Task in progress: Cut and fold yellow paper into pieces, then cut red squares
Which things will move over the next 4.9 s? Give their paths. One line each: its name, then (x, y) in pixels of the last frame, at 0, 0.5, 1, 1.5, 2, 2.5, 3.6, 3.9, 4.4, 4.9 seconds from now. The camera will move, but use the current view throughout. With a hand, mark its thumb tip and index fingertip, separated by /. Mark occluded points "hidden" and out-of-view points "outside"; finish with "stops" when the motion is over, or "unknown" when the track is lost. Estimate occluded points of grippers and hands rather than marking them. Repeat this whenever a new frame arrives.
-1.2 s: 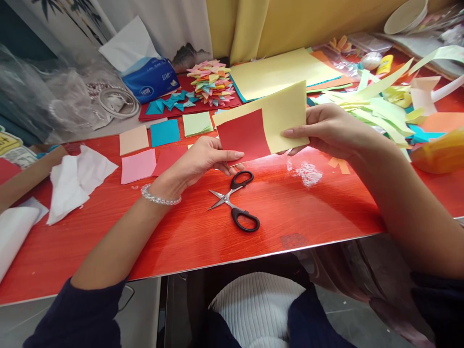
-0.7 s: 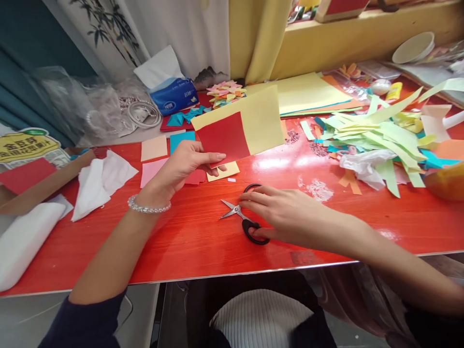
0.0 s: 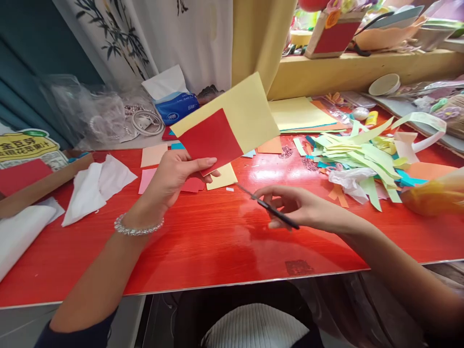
yellow paper sheet: (233, 118) (235, 122) (238, 124) (237, 124) (235, 122) (235, 122) (243, 133) (244, 134) (247, 141) (247, 142)
red paper square: (211, 141) (214, 145) (217, 149) (216, 148) (214, 146) (214, 147) (223, 155) (223, 155) (228, 161) (227, 161)
black-handled scissors: (267, 206) (263, 180) stops
left hand: (217, 161)/(214, 168) (220, 164)/(218, 173) (223, 168)/(222, 175) (222, 167)/(220, 177) (220, 167)/(220, 176) (219, 165)/(216, 179) (229, 174)/(221, 187) (228, 174)/(222, 187) (234, 180)/(225, 193) (233, 179)/(224, 193)
right hand: (268, 222)/(254, 200) (262, 190)/(242, 181) (258, 191)/(244, 180) (261, 190)/(246, 181) (258, 191)/(248, 186) (256, 194)/(250, 190) (256, 190)/(251, 191) (254, 192)/(251, 192) (258, 187)/(249, 185) (255, 189)/(252, 189)

